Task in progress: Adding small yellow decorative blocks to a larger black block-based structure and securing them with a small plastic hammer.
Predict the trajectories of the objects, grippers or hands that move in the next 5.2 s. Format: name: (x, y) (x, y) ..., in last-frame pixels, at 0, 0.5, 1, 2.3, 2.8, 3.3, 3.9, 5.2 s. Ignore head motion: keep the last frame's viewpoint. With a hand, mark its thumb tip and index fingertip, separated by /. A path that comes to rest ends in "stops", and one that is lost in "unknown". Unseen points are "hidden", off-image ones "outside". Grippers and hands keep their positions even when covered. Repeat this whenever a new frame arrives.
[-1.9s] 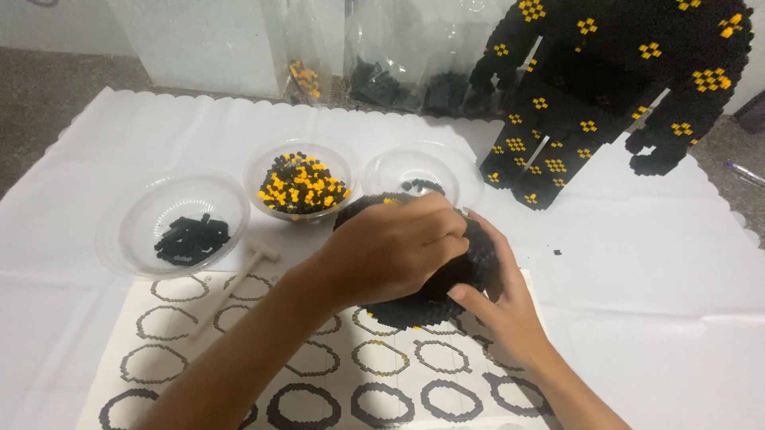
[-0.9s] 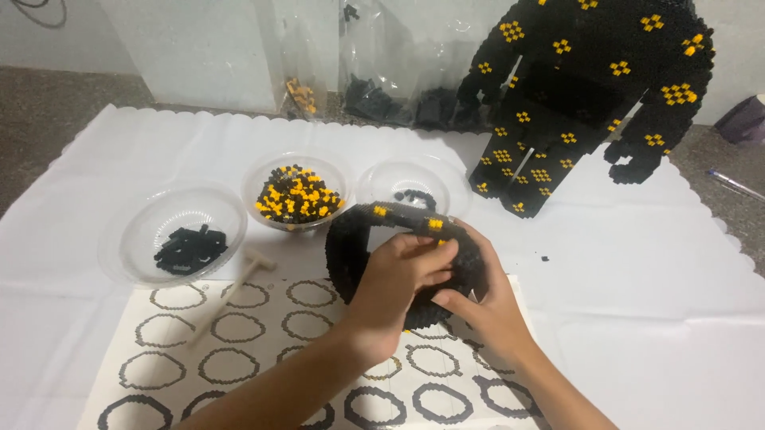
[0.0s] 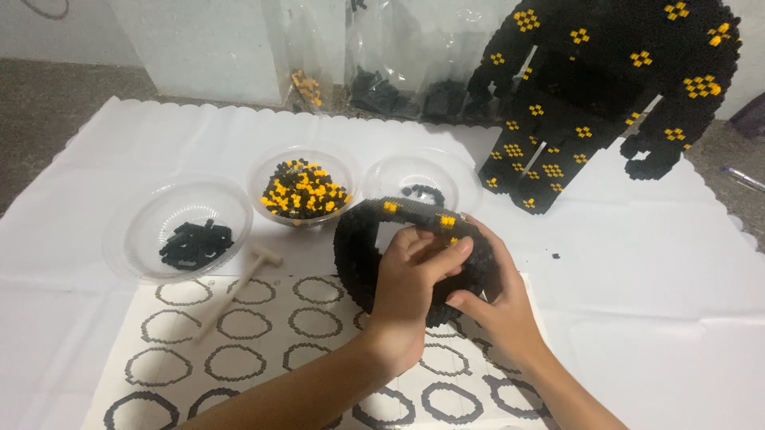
black ring-shaped block structure: (415, 263) (415, 260) (417, 260) (423, 253) (461, 235) (463, 237) (446, 245) (404, 307)
small white plastic hammer: (238, 289) (238, 289) (238, 289) (238, 289) (238, 289) (238, 289) (238, 289) (282, 244)
left hand: (462, 239)/(443, 237) (462, 240)/(435, 238) (466, 249)/(440, 235) (469, 249)/(447, 240) (509, 303)/(466, 275) (513, 307)/(514, 258) (512, 283)/(514, 246) (238, 297)/(246, 281)
right hand: (447, 290)/(466, 220) (449, 290)/(465, 219) (448, 287)/(464, 219) (448, 300)/(482, 219) (484, 297)/(546, 220) (494, 294)/(545, 226) (473, 297)/(526, 222) (452, 277)/(440, 240)

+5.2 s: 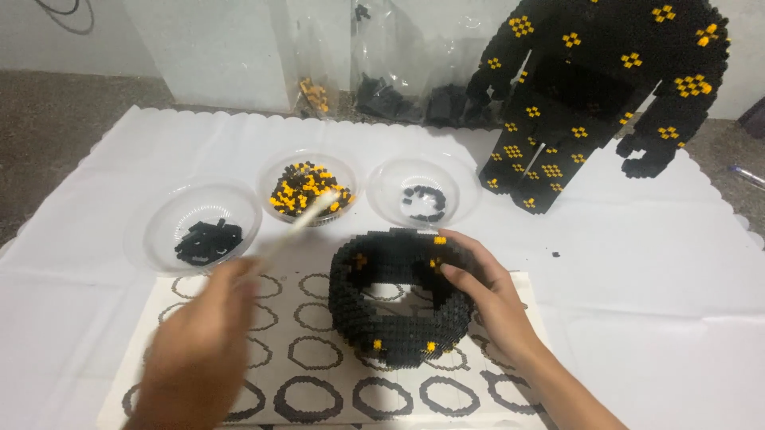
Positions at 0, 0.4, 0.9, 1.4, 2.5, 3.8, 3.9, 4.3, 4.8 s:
black ring-shaped block structure: (402, 297) (405, 297) (407, 299) (407, 299) (409, 300) (403, 299) (403, 300) (419, 288) (425, 279)
small white plastic hammer: (287, 236) (415, 239) (425, 245) (440, 248) (423, 239) (311, 218) (272, 243) (245, 301) (233, 308)
left hand: (246, 285)/(254, 273) (378, 263)/(375, 270) (370, 272)/(377, 277) (386, 272)/(400, 259) (368, 266)/(389, 246) (260, 245)/(284, 233) (225, 282)/(240, 255) (211, 322)/(221, 292) (369, 228)/(378, 218)
right hand: (446, 268)/(437, 234) (449, 270)/(438, 238) (449, 272)/(440, 239) (446, 273)/(438, 240) (437, 283)/(439, 242) (440, 275)/(439, 234) (441, 276)/(436, 241) (459, 268)/(460, 229) (464, 261)/(473, 218)

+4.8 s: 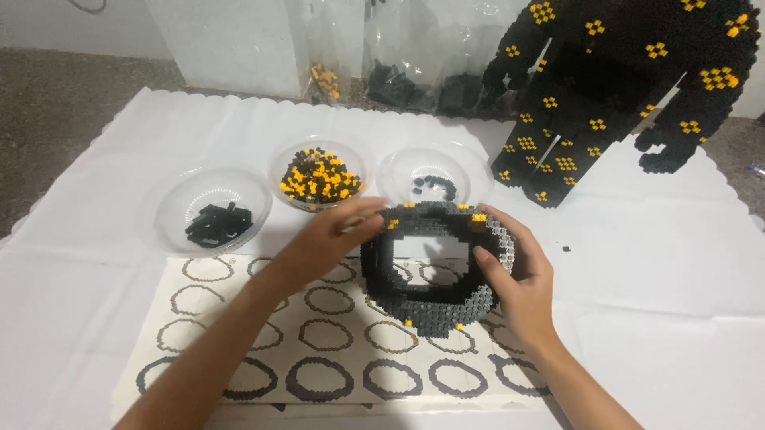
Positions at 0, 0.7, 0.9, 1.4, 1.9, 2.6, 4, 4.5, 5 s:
small flat black block: hidden hidden hidden hidden hidden hidden (229, 149) (469, 205) hidden
left hand: (382, 215)/(390, 206) (381, 243)/(389, 200) (383, 246)/(389, 201) (382, 245)/(390, 201) (378, 254)/(385, 202) (372, 248)/(387, 206) (241, 158)/(248, 134) (464, 222)/(481, 195) (465, 225)/(467, 217)
right hand: (476, 250)/(487, 208) (499, 247)/(481, 203) (498, 245)/(484, 202) (491, 248)/(477, 198) (486, 252)/(478, 202) (490, 247)/(480, 214) (483, 249)/(484, 203) stops

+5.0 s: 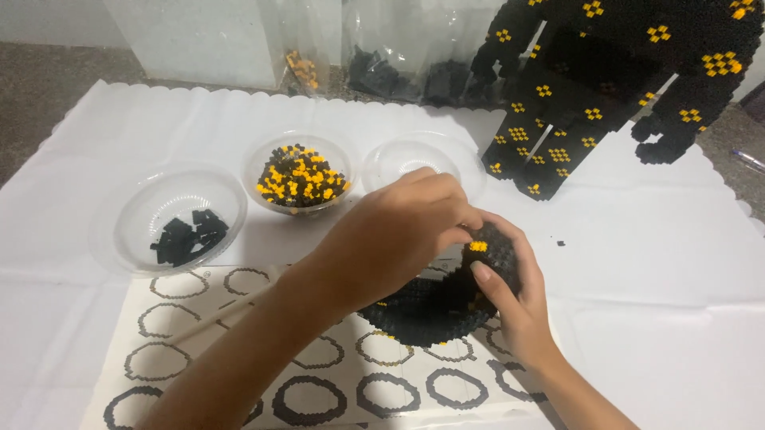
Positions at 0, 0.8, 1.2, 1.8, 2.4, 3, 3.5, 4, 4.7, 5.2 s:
left hand: (463, 234)/(467, 226) (461, 246)/(470, 237) (463, 249)/(472, 236) (464, 245)/(472, 240) (461, 246)/(466, 242) (443, 218)/(461, 244) (453, 228)/(445, 250) (454, 231)/(443, 257) stops

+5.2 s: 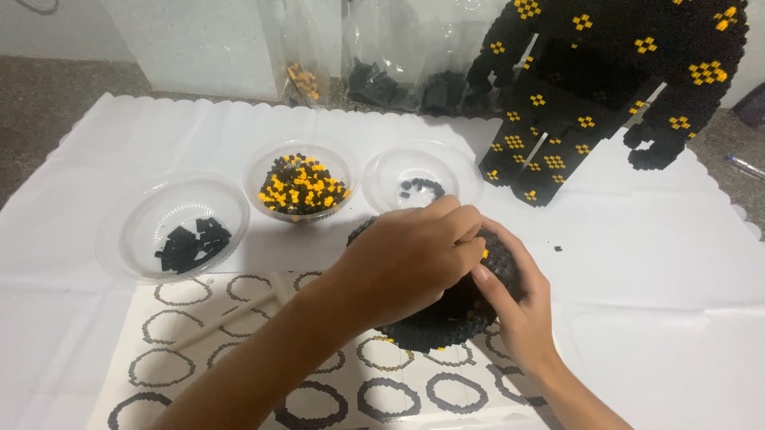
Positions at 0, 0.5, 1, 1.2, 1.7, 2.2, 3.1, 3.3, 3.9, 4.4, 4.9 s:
small white plastic hammer: (227, 318) (227, 318) (227, 318) (227, 318) (227, 318) (227, 318) (227, 318) (242, 318) (456, 257) (458, 252) (418, 253)
left hand: (447, 238)/(443, 262) (468, 241)/(472, 254) (470, 245)/(468, 254) (471, 244)/(468, 256) (469, 238)/(460, 251) (475, 230)/(466, 241) (290, 279)/(282, 276) (233, 332)/(227, 319) (420, 273)/(424, 286) (429, 281)/(423, 267) (438, 251)/(455, 278)

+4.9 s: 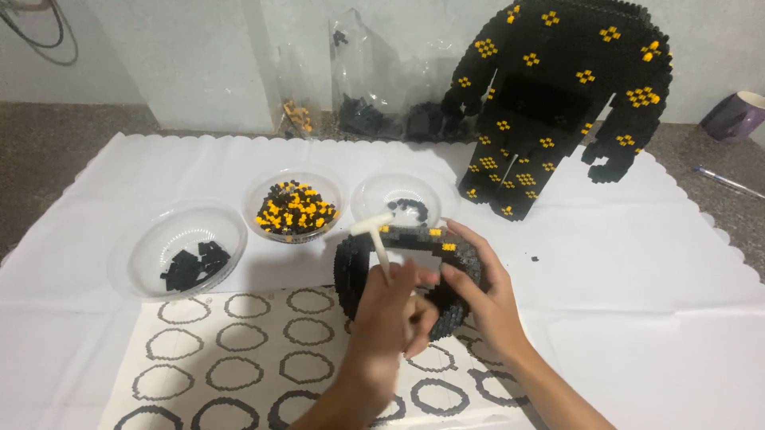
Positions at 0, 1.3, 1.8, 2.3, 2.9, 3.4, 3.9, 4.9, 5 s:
small white plastic hammer: (381, 253) (382, 254) (369, 255) (187, 335) (176, 350) (176, 350) hidden hidden hidden
left hand: (409, 257)/(427, 281) (446, 257)/(424, 263) (429, 275)/(418, 272) (178, 349)/(179, 346) (342, 242)/(363, 229) (273, 217)/(291, 207) (242, 202)/(251, 195) (288, 189)/(311, 194) (289, 191)/(322, 194)
right hand: (447, 268)/(446, 226) (440, 288)/(446, 234) (436, 289)/(447, 238) (443, 278)/(447, 232) (442, 275)/(449, 232) (449, 269)/(448, 236) (451, 275)/(449, 243) stops

